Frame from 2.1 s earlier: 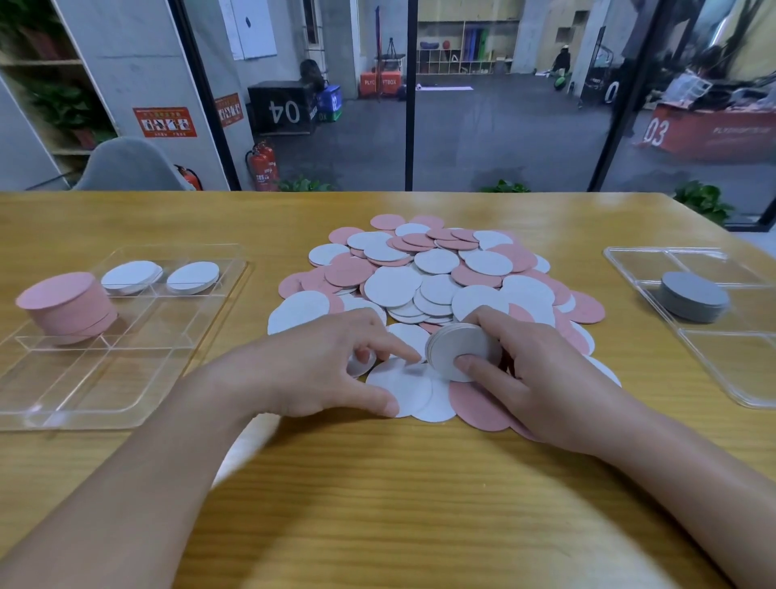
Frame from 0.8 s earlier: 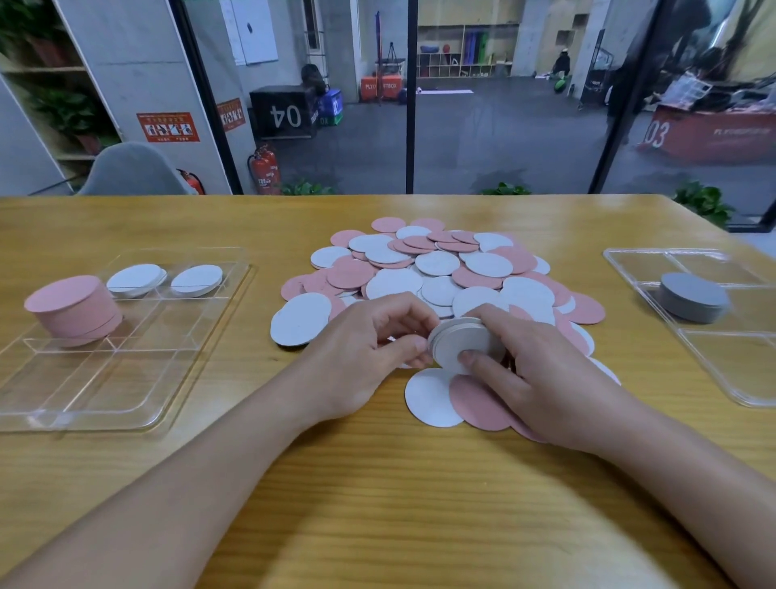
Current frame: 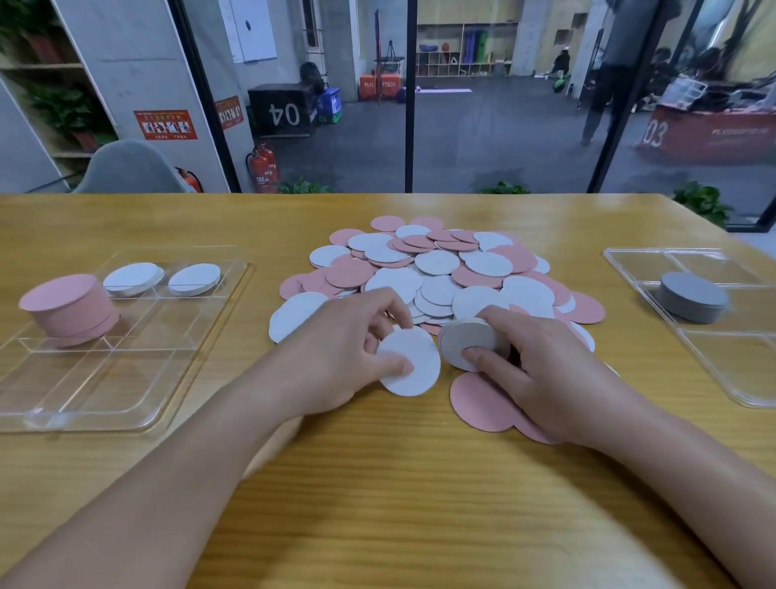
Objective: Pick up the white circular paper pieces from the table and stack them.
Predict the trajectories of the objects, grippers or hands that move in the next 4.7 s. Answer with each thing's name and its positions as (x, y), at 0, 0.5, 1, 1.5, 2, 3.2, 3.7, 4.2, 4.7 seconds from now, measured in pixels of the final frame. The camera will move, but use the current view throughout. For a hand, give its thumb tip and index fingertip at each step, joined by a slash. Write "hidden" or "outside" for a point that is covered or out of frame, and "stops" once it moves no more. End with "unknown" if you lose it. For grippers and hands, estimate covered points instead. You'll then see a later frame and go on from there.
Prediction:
stack of white paper circles: (473, 344) (472, 346) (469, 345) (459, 351) (458, 352) (453, 356) (454, 356) (455, 358) (448, 357)
white paper circle: (409, 362) (405, 337) (402, 332) hidden hidden hidden hidden hidden hidden
white paper circle: hidden hidden hidden hidden (364, 354) (371, 343) (390, 342) (389, 333) hidden
left hand: (409, 364)/(404, 334) (386, 337)/(400, 302) (388, 318)/(393, 317) (393, 333)/(411, 329) (362, 382)/(370, 328) (390, 346)/(386, 315) (383, 337)/(385, 309) (374, 326)/(385, 303) (403, 336)/(428, 344)
right hand: (474, 349)/(498, 361) (475, 353)/(506, 365) (471, 353)/(500, 365) (463, 361)/(490, 372) (462, 363)/(490, 373) (457, 368)/(482, 376) (459, 370)/(482, 375) (458, 370)/(481, 375) (451, 369)/(461, 369)

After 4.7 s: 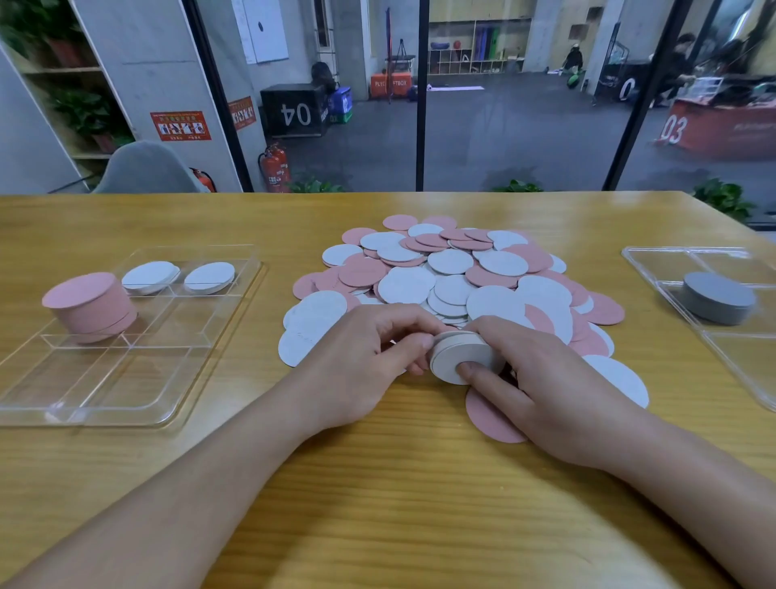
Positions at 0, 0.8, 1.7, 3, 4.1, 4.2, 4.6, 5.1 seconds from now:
white paper circle: (385, 360) (387, 353) (392, 341) hidden hidden hidden hidden hidden
white paper circle: hidden hidden hidden hidden hidden hidden (380, 323) (406, 345)
left hand: (419, 336)/(444, 344) (392, 362)/(402, 325) (379, 318)/(389, 308) (403, 323)/(423, 331) (402, 317)/(403, 328) (404, 319)/(409, 331) (375, 320)/(387, 311) (401, 355)/(416, 347)
right hand: (467, 370)/(477, 370) (474, 369)/(483, 371) (472, 370)/(493, 377) (472, 367)/(477, 364) (474, 364)/(481, 356) (473, 360)/(473, 337) (468, 366)/(478, 357) (470, 368)/(479, 359)

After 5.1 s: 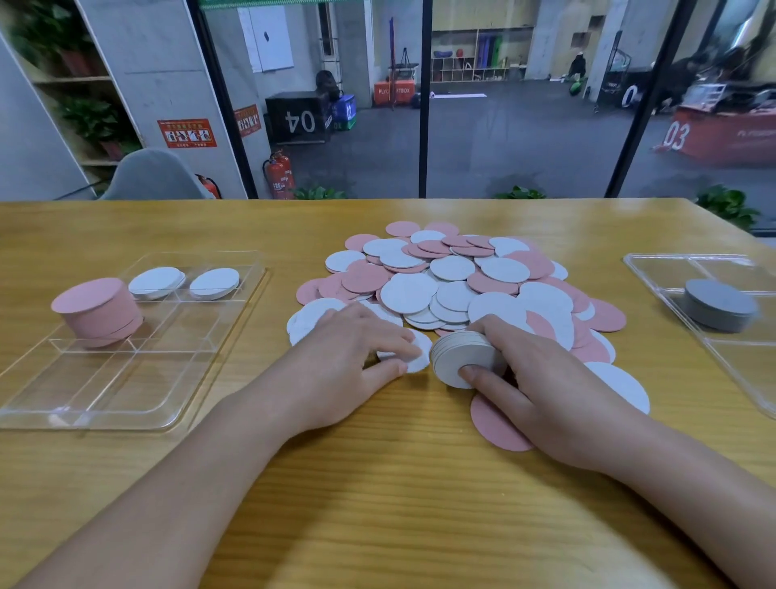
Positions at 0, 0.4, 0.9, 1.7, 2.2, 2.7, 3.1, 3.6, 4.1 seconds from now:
stack of white paper circles: (466, 358) (466, 359) (463, 358) (432, 434) (427, 462) stops
stack of white paper circles: hidden hidden hidden hidden hidden (491, 333) (496, 337) (483, 344) (468, 344)
left hand: (402, 361)/(418, 353) (412, 365)/(409, 325) (416, 371)/(452, 357) (323, 343)/(334, 340) (328, 366)/(318, 333) (369, 334)/(372, 296) (406, 334)/(408, 306) (387, 305)/(385, 307) (413, 338)/(435, 325)
right hand: (471, 374)/(480, 365) (470, 373)/(480, 365) (467, 369)/(467, 350) (454, 412)/(455, 406) (459, 411)/(460, 402) (482, 345)/(494, 311) (484, 342)/(492, 323) (473, 342)/(488, 341) (469, 348)/(469, 336)

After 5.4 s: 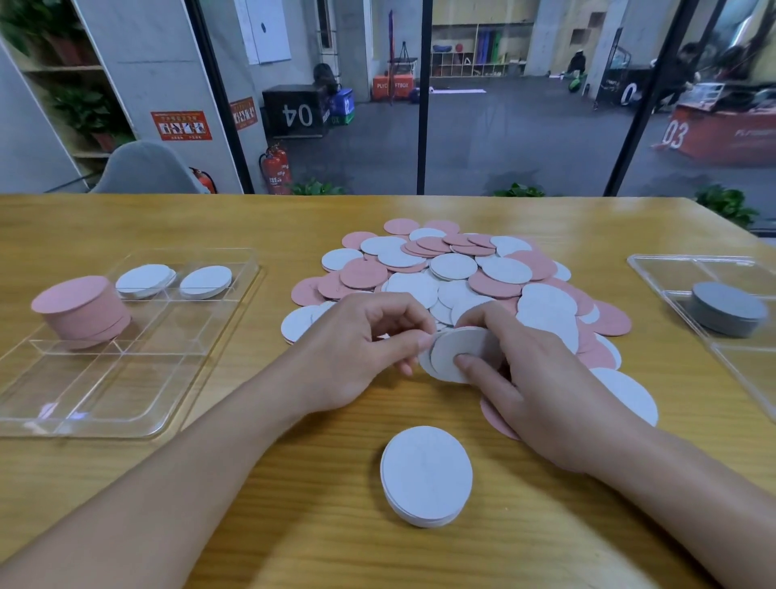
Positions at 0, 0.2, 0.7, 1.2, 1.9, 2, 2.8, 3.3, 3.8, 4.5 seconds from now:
white paper circle: hidden hidden (369, 316) (386, 336) hidden hidden hidden hidden hidden hidden
white paper circle: hidden hidden hidden hidden hidden hidden (432, 326) (432, 347) hidden hidden
white paper circle: hidden hidden hidden hidden hidden hidden hidden hidden (412, 293) (403, 328)
left hand: (416, 337)/(422, 342) (393, 315)/(407, 319) (382, 335)/(372, 286) (372, 314)/(375, 297) (408, 338)/(436, 340) (408, 329)/(433, 322) (430, 336)/(439, 288) (419, 321)/(420, 331) (409, 307)/(391, 325) (399, 319)/(398, 301)
right hand: (463, 360)/(469, 351) (461, 365)/(485, 374) (462, 365)/(485, 372) (464, 364)/(484, 373) (467, 363)/(495, 376) (467, 364)/(493, 375) (479, 361)/(506, 371) (476, 355)/(491, 357) (472, 358)/(505, 369) (476, 359)/(494, 368)

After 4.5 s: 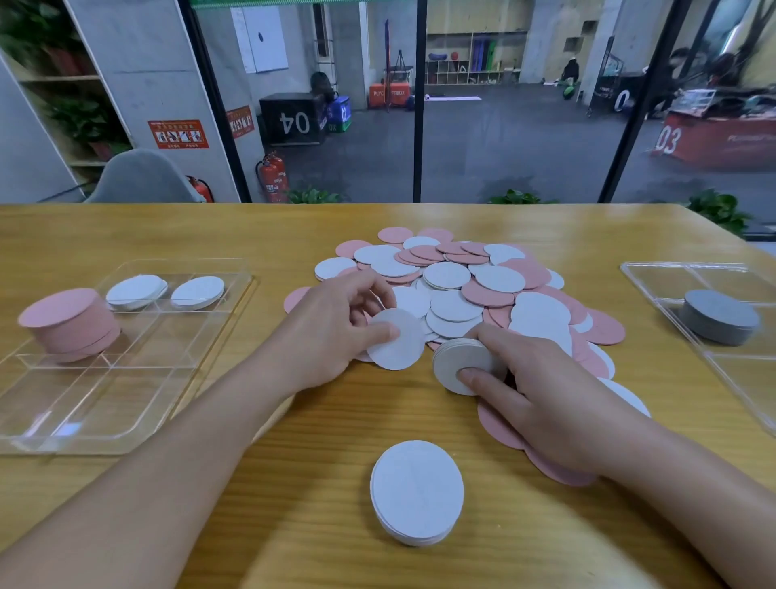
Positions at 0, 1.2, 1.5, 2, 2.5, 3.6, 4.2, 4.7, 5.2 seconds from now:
white paper circle: hidden hidden (407, 305) (396, 334) (402, 324) hidden hidden hidden hidden
white paper circle: hidden hidden hidden hidden (392, 346) (392, 346) (389, 333) (400, 328) hidden
left hand: (392, 330)/(390, 311) (419, 342)/(435, 348) (394, 326)/(396, 328) (400, 346)/(395, 309) (385, 311)/(389, 308) (402, 326)/(416, 333) (390, 334)/(387, 311) (388, 326)/(391, 303) (421, 335)/(431, 340)
right hand: (468, 370)/(487, 379) (465, 369)/(479, 376) (466, 368)/(491, 380) (467, 369)/(493, 380) (469, 369)/(484, 374) (463, 374)/(491, 384) (466, 372)/(492, 384) (469, 370)/(485, 375) (468, 372)/(474, 362)

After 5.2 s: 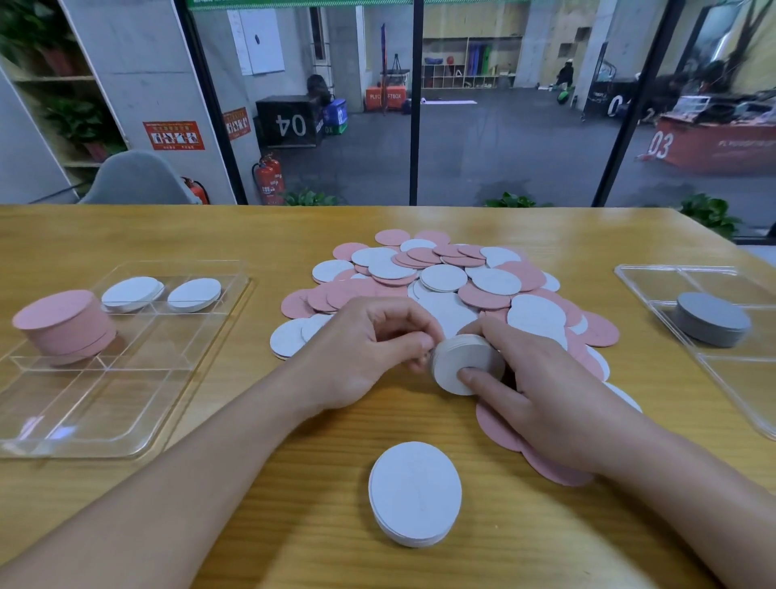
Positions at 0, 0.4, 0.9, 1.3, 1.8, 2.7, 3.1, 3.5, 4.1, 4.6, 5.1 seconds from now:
stack of white paper circles: (467, 364) (476, 366) (482, 367) (481, 367) (476, 367) (469, 356) (457, 364) (459, 365) (460, 366) (459, 364) (449, 363)
white paper circle: hidden hidden hidden (401, 336) (385, 349) (421, 349) hidden hidden hidden hidden hidden
white paper circle: hidden hidden hidden (393, 368) (387, 365) (387, 365) (387, 365) (387, 360) (393, 352) (408, 350) hidden
left hand: (418, 337)/(429, 342) (455, 321)/(454, 287) (463, 331)/(452, 296) (417, 336)/(419, 301) (385, 339)/(384, 321) (404, 334)/(410, 330) (382, 334)/(390, 317) (394, 386)/(390, 342) (381, 339)/(381, 332) (395, 329)/(396, 334) (428, 371)/(430, 358)
right hand: (466, 373)/(471, 364) (477, 373)/(503, 378) (482, 372)/(506, 378) (479, 373)/(512, 378) (474, 375)/(502, 380) (471, 366)/(480, 360) (461, 374)/(493, 385) (462, 375)/(498, 385) (465, 376)/(494, 385) (462, 374)/(478, 379) (451, 379)/(467, 381)

